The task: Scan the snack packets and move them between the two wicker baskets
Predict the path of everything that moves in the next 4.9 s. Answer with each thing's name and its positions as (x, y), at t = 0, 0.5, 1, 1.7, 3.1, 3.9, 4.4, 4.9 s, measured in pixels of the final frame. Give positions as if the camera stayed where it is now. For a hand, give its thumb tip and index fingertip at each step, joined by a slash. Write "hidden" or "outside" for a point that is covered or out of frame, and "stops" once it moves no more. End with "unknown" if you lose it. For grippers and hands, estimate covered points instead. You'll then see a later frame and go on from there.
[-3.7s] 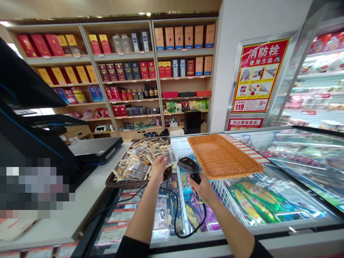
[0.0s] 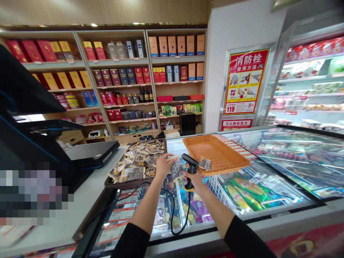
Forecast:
black and yellow barcode scanner: (190, 169) (190, 170) (183, 172) (225, 167) (195, 171) (192, 176) stops
small clear snack packet: (176, 167) (166, 155) (164, 156) (190, 147) (208, 161) stops
small clear snack packet: hidden hidden hidden hidden hidden (155, 161) (157, 162) (163, 148)
left hand: (176, 158)/(174, 156) (165, 155)/(165, 155) (162, 156)/(163, 154) (187, 150)/(187, 145) (160, 170)/(159, 160) (154, 163)/(154, 161) (155, 161)/(153, 159) (161, 150)/(158, 150)
right hand: (182, 172)/(186, 169) (186, 167)/(186, 169) (180, 174)/(182, 178) (228, 165)/(222, 166) (195, 166)/(192, 171) (192, 170)/(189, 175) stops

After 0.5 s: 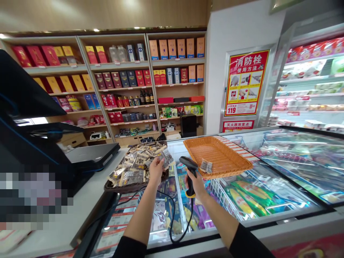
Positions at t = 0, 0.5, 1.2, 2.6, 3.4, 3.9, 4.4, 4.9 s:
black and yellow barcode scanner: (190, 173) (183, 175) (227, 170) (195, 174) (193, 179) (193, 178) (194, 177) (191, 175)
small clear snack packet: (166, 158) (164, 159) (190, 150) (209, 164) stops
small clear snack packet: hidden hidden hidden hidden (155, 163) (157, 165) (163, 150) (171, 154)
left hand: (165, 158)/(165, 158) (162, 159)/(163, 156) (187, 153)/(187, 148) (160, 173)/(160, 163) (154, 166)/(154, 164) (155, 164)/(153, 162) (161, 153)/(159, 153) (172, 158)/(171, 154)
right hand: (186, 170)/(186, 172) (180, 177)/(183, 182) (230, 168)/(223, 169) (196, 169)/(193, 174) (192, 173)/(190, 178) (193, 173)/(190, 177) (193, 174)/(192, 179) (187, 177)/(189, 180)

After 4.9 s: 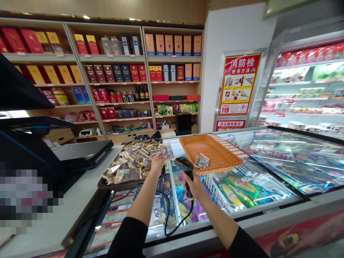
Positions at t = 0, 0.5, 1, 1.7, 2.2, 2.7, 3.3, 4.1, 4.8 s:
black and yellow barcode scanner: (187, 172) (184, 172) (210, 170) (223, 172) (194, 171) (190, 178) (191, 177) (190, 177) (183, 172)
small clear snack packet: (168, 152) (168, 152) (176, 150) (206, 160) stops
small clear snack packet: hidden hidden hidden hidden hidden (151, 171) (169, 155) (161, 155) (164, 155)
left hand: (168, 155)/(167, 152) (170, 156)/(167, 152) (177, 153)/(176, 150) (207, 160)/(205, 156) (154, 160)/(146, 156) (149, 167)/(147, 164) (167, 154)/(166, 153) (161, 155)/(160, 154) (163, 156)/(163, 155)
right hand: (184, 174)/(185, 177) (182, 175)/(183, 178) (211, 167)/(206, 167) (226, 169)/(220, 170) (195, 167)/(191, 171) (190, 173)/(188, 177) (191, 173)/(189, 177) (189, 175)/(188, 178) (181, 175)/(181, 177)

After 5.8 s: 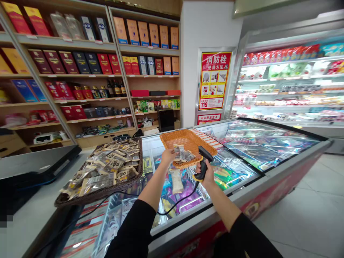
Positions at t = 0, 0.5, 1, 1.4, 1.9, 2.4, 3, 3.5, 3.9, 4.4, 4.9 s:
black and yellow barcode scanner: (204, 161) (202, 162) (168, 165) (165, 170) stops
small clear snack packet: hidden hidden hidden (114, 158) (122, 151) (138, 155) (141, 153) (137, 165) (138, 163) (139, 161) (139, 154)
left hand: (178, 152)/(178, 152) (181, 154)/(181, 152) (123, 162)/(122, 158) (121, 169)/(116, 158) (114, 147)/(123, 145) (138, 154)/(138, 152) (142, 159)/(138, 152) (133, 153)/(130, 151) unknown
right hand: (205, 159)/(201, 162) (205, 158)/(200, 164) (168, 163)/(166, 165) (165, 166)/(164, 170) (164, 167)/(162, 168) (162, 170)/(160, 168) (163, 169)/(163, 171) (163, 169)/(162, 169) stops

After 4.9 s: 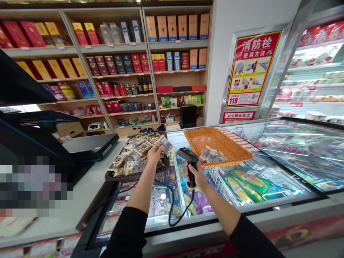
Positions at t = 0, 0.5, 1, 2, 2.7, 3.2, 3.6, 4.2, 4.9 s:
black and yellow barcode scanner: (190, 164) (186, 164) (191, 162) (229, 164) (189, 167) (189, 168) (189, 168) (187, 164) (189, 164)
small clear snack packet: (166, 146) (166, 147) (167, 146) (209, 151) hidden hidden hidden hidden hidden
small clear snack packet: hidden hidden hidden hidden hidden hidden (141, 160) (165, 153) (166, 154)
left hand: (164, 145)/(162, 145) (164, 144)/(162, 146) (165, 144)/(163, 143) (204, 151)/(203, 144) (156, 167)/(154, 158) unknown
right hand: (189, 165)/(186, 163) (184, 168)/(184, 170) (192, 164)/(189, 164) (231, 160)/(224, 161) (188, 163)/(186, 167) (188, 164)/(187, 169) (188, 164)/(185, 168) (184, 169)/(185, 170) (188, 167)/(188, 168)

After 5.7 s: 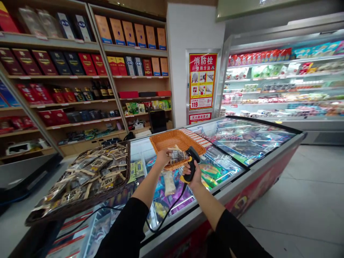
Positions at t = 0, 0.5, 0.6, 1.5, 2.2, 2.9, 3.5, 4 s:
black and yellow barcode scanner: (192, 162) (162, 169) (152, 174) (152, 179) (154, 179) (152, 171) (149, 173) (170, 165)
small clear snack packet: hidden hidden hidden hidden (114, 178) (136, 161) (136, 163) (138, 156)
left hand: (170, 157)/(172, 153) (120, 156)/(121, 154) (114, 165)/(115, 163) (115, 189)/(111, 184) (117, 184)/(110, 180) (138, 167)/(140, 162) (137, 169)/(139, 159) (138, 161)/(140, 153)
right hand: (193, 161)/(189, 161) (159, 167)/(159, 170) (148, 174)/(149, 174) (148, 177)/(148, 179) (150, 176)/(149, 178) (148, 178)/(150, 181) (146, 180)/(147, 180) (170, 164)/(168, 165)

